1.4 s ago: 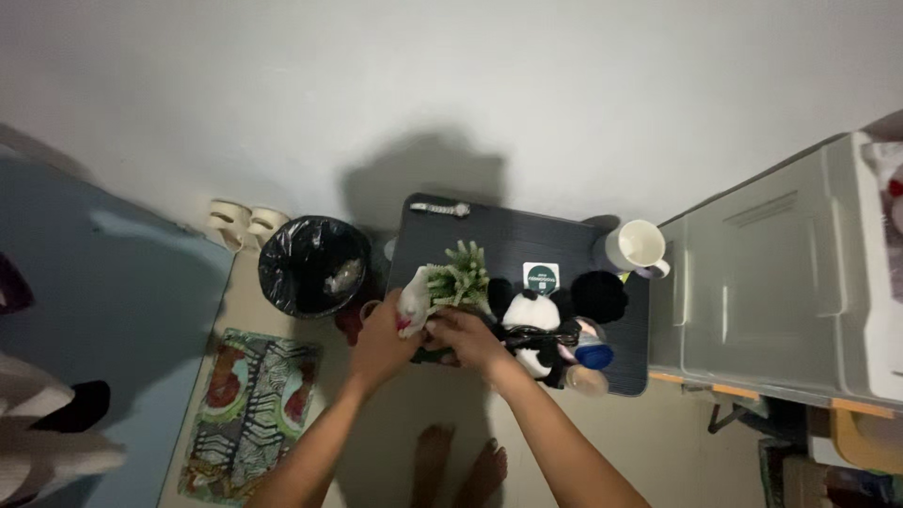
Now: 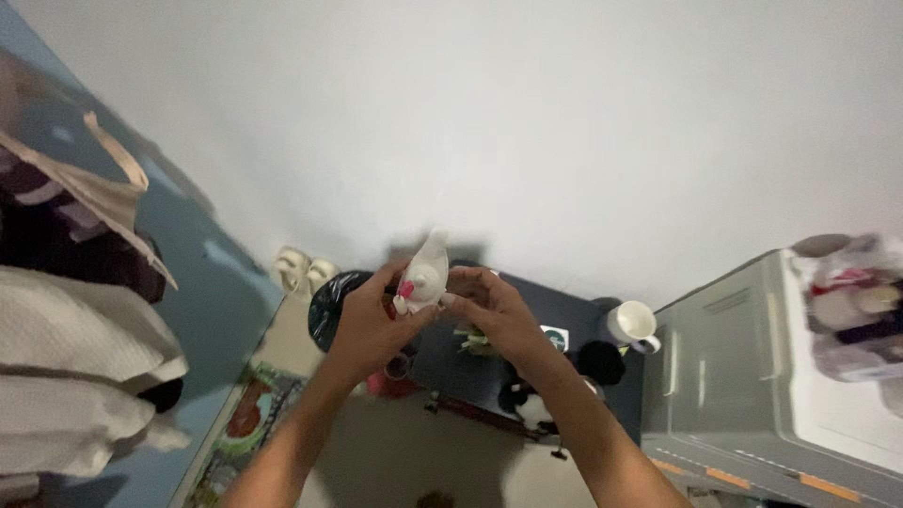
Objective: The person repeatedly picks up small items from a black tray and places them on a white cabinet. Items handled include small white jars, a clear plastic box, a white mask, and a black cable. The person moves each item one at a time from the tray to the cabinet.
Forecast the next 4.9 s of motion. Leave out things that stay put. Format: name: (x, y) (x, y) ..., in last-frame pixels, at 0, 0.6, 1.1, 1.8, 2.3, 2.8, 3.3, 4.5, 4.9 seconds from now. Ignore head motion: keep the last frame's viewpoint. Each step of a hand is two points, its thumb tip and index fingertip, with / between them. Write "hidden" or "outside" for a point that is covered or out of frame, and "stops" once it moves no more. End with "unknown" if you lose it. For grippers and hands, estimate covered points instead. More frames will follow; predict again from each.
white genie-lamp-shaped ornament with pink trim: (423, 277) (531, 268) (580, 278) (772, 367) outside outside outside outside outside
left hand: (438, 309)/(419, 264) (504, 301)/(518, 243) (546, 299)/(563, 247) (693, 364)/(722, 325) outside outside outside outside outside
right hand: (450, 298)/(446, 281) (545, 289)/(540, 269) (591, 298)/(585, 278) (750, 388)/(739, 358) outside outside outside outside outside

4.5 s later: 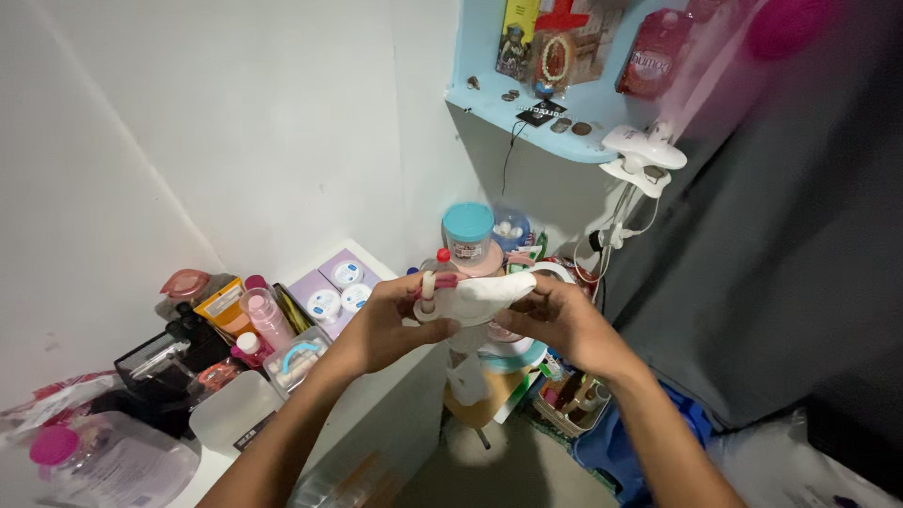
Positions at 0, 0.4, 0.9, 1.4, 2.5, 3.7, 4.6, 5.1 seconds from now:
white genie-lamp-shaped ornament with pink trim: (473, 299) (453, 294) (403, 307) (403, 310) (396, 315) stops
left hand: (454, 330)/(461, 284) (435, 331)/(441, 286) (393, 335)/(381, 309) (397, 335)/(385, 311) (390, 348)/(333, 276) (376, 366)/(355, 291) outside outside
right hand: (504, 320)/(493, 298) (484, 313)/(475, 293) (426, 315)/(428, 304) (423, 316)/(427, 310) (443, 312)/(442, 260) (496, 333)/(483, 279) outside/(429, 506) outside

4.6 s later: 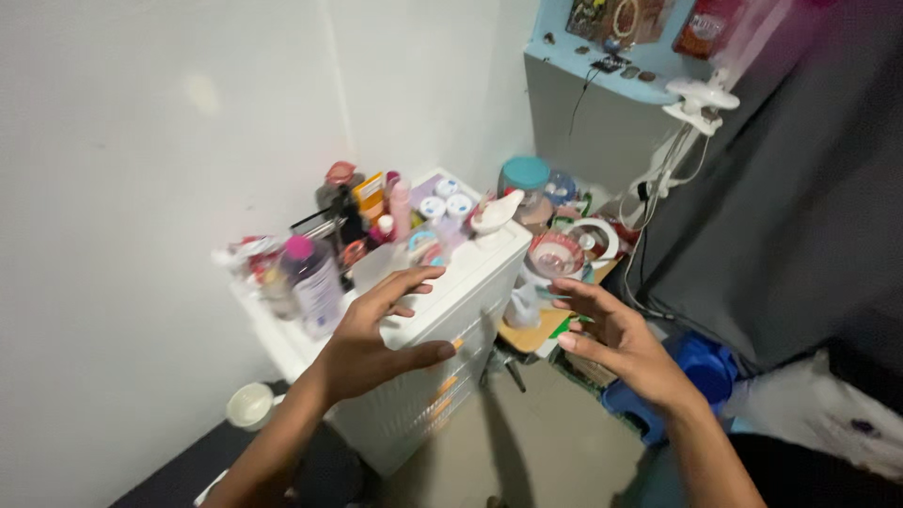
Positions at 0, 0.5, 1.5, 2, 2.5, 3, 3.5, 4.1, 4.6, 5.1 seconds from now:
left hand: (449, 353)/(443, 271) (329, 499)/(332, 371) outside outside outside outside outside outside outside outside
right hand: (564, 339)/(555, 287) (484, 444)/(478, 364) outside/(160, 507) outside/(169, 492) outside/(166, 479) outside/(218, 499) outside/(247, 494) outside/(243, 501) outside/(155, 492) outside/(65, 494)

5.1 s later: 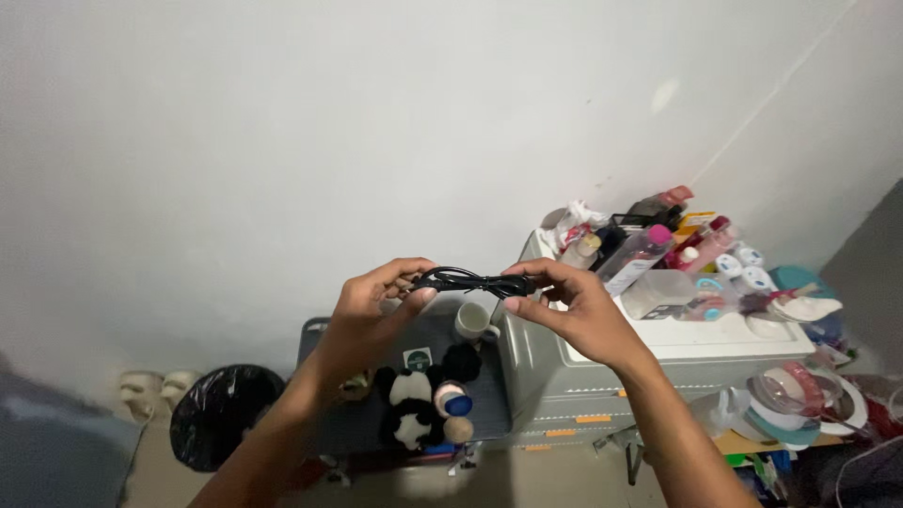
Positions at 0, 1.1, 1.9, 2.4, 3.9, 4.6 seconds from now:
bundled black cable: (476, 282) (778, 400) outside (897, 473) outside (891, 274)
left hand: (433, 294)/(439, 276) (723, 380)/(734, 349) (828, 468)/(850, 442) (838, 447)/(860, 423) outside (852, 270)/(855, 258)
right hand: (509, 306)/(504, 279) (811, 461)/(813, 424) outside outside outside outside

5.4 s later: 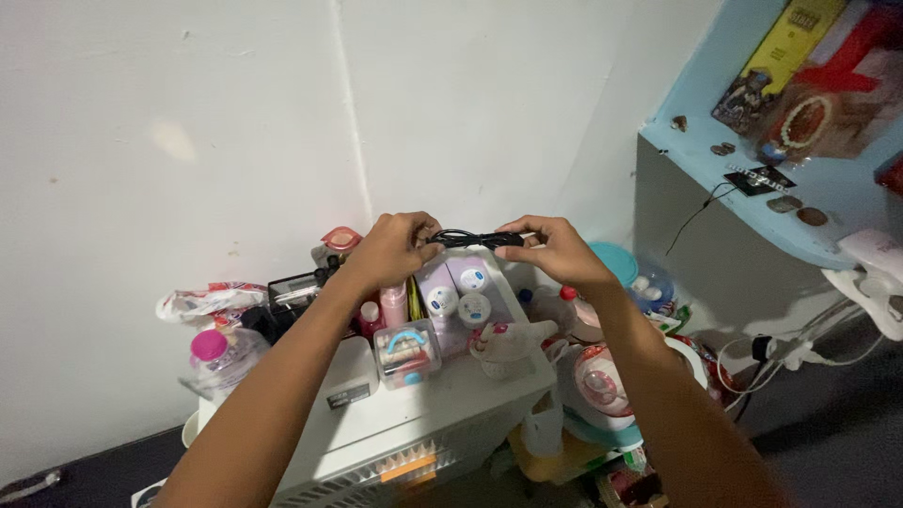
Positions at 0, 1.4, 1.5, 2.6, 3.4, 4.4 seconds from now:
bundled black cable: (476, 238) (462, 262) stops
left hand: (439, 251)/(433, 236) (426, 266)/(432, 252) (427, 267)/(432, 254) (459, 272)/(468, 195) (425, 373)/(445, 278) outside
right hand: (499, 256)/(497, 239) (482, 258)/(473, 249) (481, 258)/(476, 251) (607, 252)/(566, 214) (601, 422)/(614, 313) outside

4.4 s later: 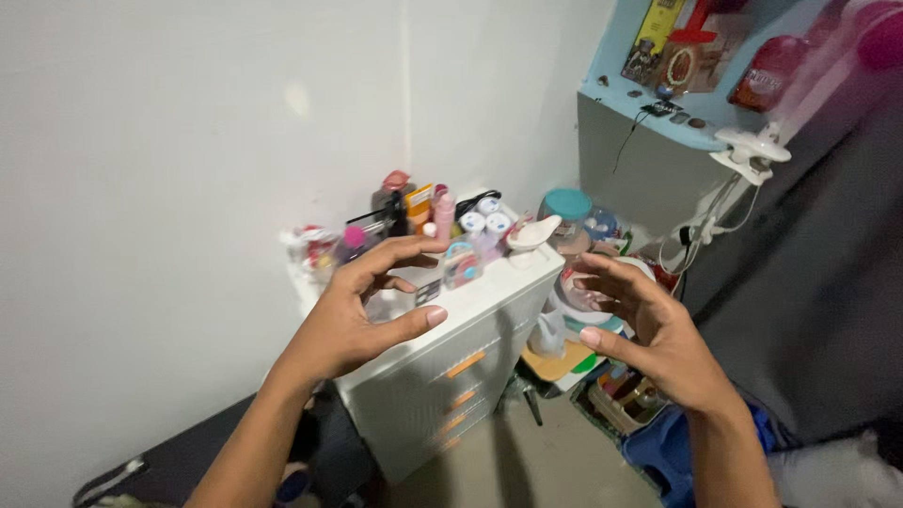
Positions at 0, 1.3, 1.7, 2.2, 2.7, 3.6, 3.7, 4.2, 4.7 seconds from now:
small blue oval case: hidden (252, 507) (252, 507) (252, 507) (252, 507) (304, 470) (305, 470) (237, 441) (136, 452)
left hand: (439, 317)/(444, 248) outside outside outside (273, 504)/(260, 465) (317, 485)/(313, 459) (317, 484)/(313, 457) (245, 459)/(247, 425) (165, 451)/(178, 402)
right hand: (584, 332)/(585, 259) outside/(101, 463) outside/(59, 482) (237, 501)/(223, 429) (294, 479)/(290, 443) (321, 479)/(314, 459) (321, 479)/(314, 459) (265, 447)/(260, 422) (217, 445)/(209, 395)

